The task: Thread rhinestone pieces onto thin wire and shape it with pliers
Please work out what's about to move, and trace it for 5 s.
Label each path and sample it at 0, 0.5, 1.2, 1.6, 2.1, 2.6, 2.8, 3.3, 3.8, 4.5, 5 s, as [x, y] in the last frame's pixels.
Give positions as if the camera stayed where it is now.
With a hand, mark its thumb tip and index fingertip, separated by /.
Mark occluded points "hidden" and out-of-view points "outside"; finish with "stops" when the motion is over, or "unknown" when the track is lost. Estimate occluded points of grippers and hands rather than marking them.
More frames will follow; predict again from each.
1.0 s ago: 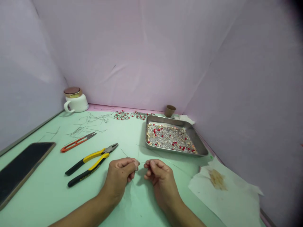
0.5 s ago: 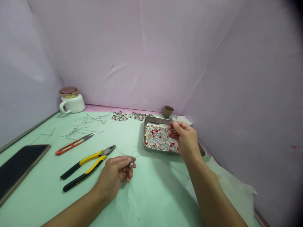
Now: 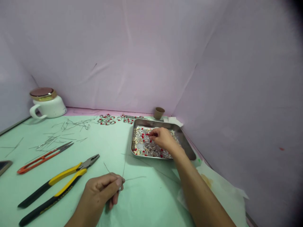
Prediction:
branched thin wire piece with rhinestones: [123, 180] [123, 181] [123, 181] [123, 182] [124, 182] [124, 182] [123, 183] [114, 216] [111, 219] [110, 220] [106, 223]
small rhinestone piece: hidden hidden hidden hidden hidden hidden hidden [139, 163] [131, 168] [131, 171] [128, 177]
left hand: [123, 180]/[120, 195] [123, 181]/[121, 193] [123, 180]/[122, 192] [123, 181]/[122, 193] [124, 180]/[123, 193] [123, 181]/[121, 195] [123, 182]/[121, 195] [114, 213]/outside [111, 212]/outside [112, 213]/outside [108, 219]/outside

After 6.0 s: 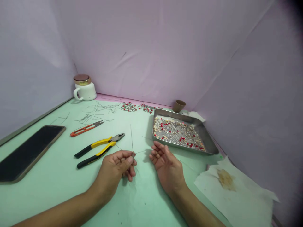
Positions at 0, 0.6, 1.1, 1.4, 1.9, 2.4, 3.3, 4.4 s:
branched thin wire piece with rhinestones: [133, 156] [140, 160] [141, 160] [139, 160] [138, 166] [140, 161] [141, 162] [128, 174]
small rhinestone piece: [134, 154] [141, 157] [142, 159] [140, 159] [139, 164] [140, 159] [141, 160] hidden
left hand: [136, 157]/[135, 157] [142, 160]/[136, 160] [135, 158]/[131, 170] [136, 160]/[139, 155] [136, 169]/[135, 175] [136, 164]/[141, 168] [130, 162]/[136, 165] [128, 148]/[129, 148]
right hand: [165, 146]/[156, 143] [142, 158]/[137, 158] [141, 161]/[141, 156] [140, 164]/[142, 160] [139, 166]/[143, 165] [140, 163]/[139, 159] [141, 162]/[141, 161] [127, 178]/[130, 178]

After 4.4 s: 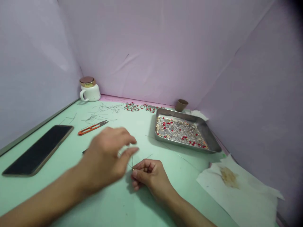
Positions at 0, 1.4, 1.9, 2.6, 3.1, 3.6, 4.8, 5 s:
branched thin wire piece with rhinestones: [133, 169] [143, 168] [144, 162] [149, 152] [148, 155] [146, 156] [144, 157] [143, 158]
small rhinestone piece: hidden [143, 167] [145, 160] [148, 152] [148, 154] [145, 156] stops
left hand: [133, 144]/[133, 144] [144, 152]/[146, 149] [141, 159]/[146, 161] [139, 144]/[135, 142] [144, 150]/[144, 149] [137, 148]/[137, 155] [146, 154]/[144, 159] [146, 156]/[142, 162]
right hand: [132, 173]/[135, 173] [142, 170]/[139, 171] [144, 164]/[145, 166] [149, 153]/[148, 154] [148, 155]/[147, 156] [145, 156]/[145, 158] [145, 157]/[148, 159] [147, 157]/[149, 160]

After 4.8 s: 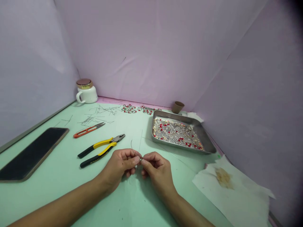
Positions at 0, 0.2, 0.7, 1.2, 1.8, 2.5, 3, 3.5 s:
branched thin wire piece with rhinestones: [140, 160] [139, 160] [143, 169] [146, 177] [139, 157] [140, 157] [143, 163] [142, 163]
left hand: [141, 157]/[140, 161] [141, 159]/[138, 165] [148, 177]/[145, 184] [149, 185]/[140, 196] [139, 154]/[142, 154] [140, 164]/[141, 164] [142, 168]/[138, 178] [142, 168]/[143, 173]
right hand: [141, 159]/[144, 161] [143, 159]/[145, 163] [145, 159]/[138, 157] [143, 157]/[142, 163] [145, 152]/[145, 155] [144, 154]/[144, 150] [143, 156]/[145, 164] [145, 154]/[144, 162]

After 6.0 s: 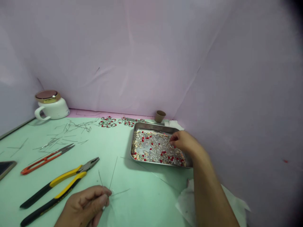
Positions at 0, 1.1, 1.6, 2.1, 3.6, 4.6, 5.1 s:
branched thin wire piece with rhinestones: [109, 193] hidden hidden [109, 198] outside hidden outside
small rhinestone piece: [110, 192] hidden hidden [110, 196] outside outside outside
red rhinestone piece: hidden hidden hidden hidden [131, 169] outside outside
right hand: [171, 144]/[169, 144] [168, 145]/[164, 143] [156, 149]/[150, 149] [153, 150]/[148, 148] [132, 175]/[132, 166] outside/[121, 226] outside/[128, 225]

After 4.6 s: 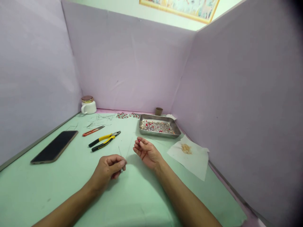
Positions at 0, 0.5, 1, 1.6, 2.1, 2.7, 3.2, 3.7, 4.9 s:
branched thin wire piece with rhinestones: [125, 163] [130, 156] stops
yellow and black pliers: [110, 137] [110, 137] [109, 138] [121, 140] [125, 144] [123, 144] [128, 149] [127, 151] [123, 146]
small rhinestone piece: [126, 163] [128, 159] [129, 155] stops
left hand: [125, 161]/[124, 168] [130, 153]/[128, 158] [102, 146]/[107, 141] [115, 157]/[128, 143] [112, 159]/[129, 145] [114, 158]/[127, 145] [117, 156]/[128, 147] [117, 159]/[130, 150] [121, 156]/[128, 151]
right hand: [139, 143]/[139, 139] [143, 139]/[142, 136] [138, 143]/[137, 141] [142, 139]/[142, 137] [145, 138]/[145, 137] [144, 140]/[145, 138] [142, 142]/[143, 141] [142, 143]/[142, 142] [144, 140]/[145, 137]

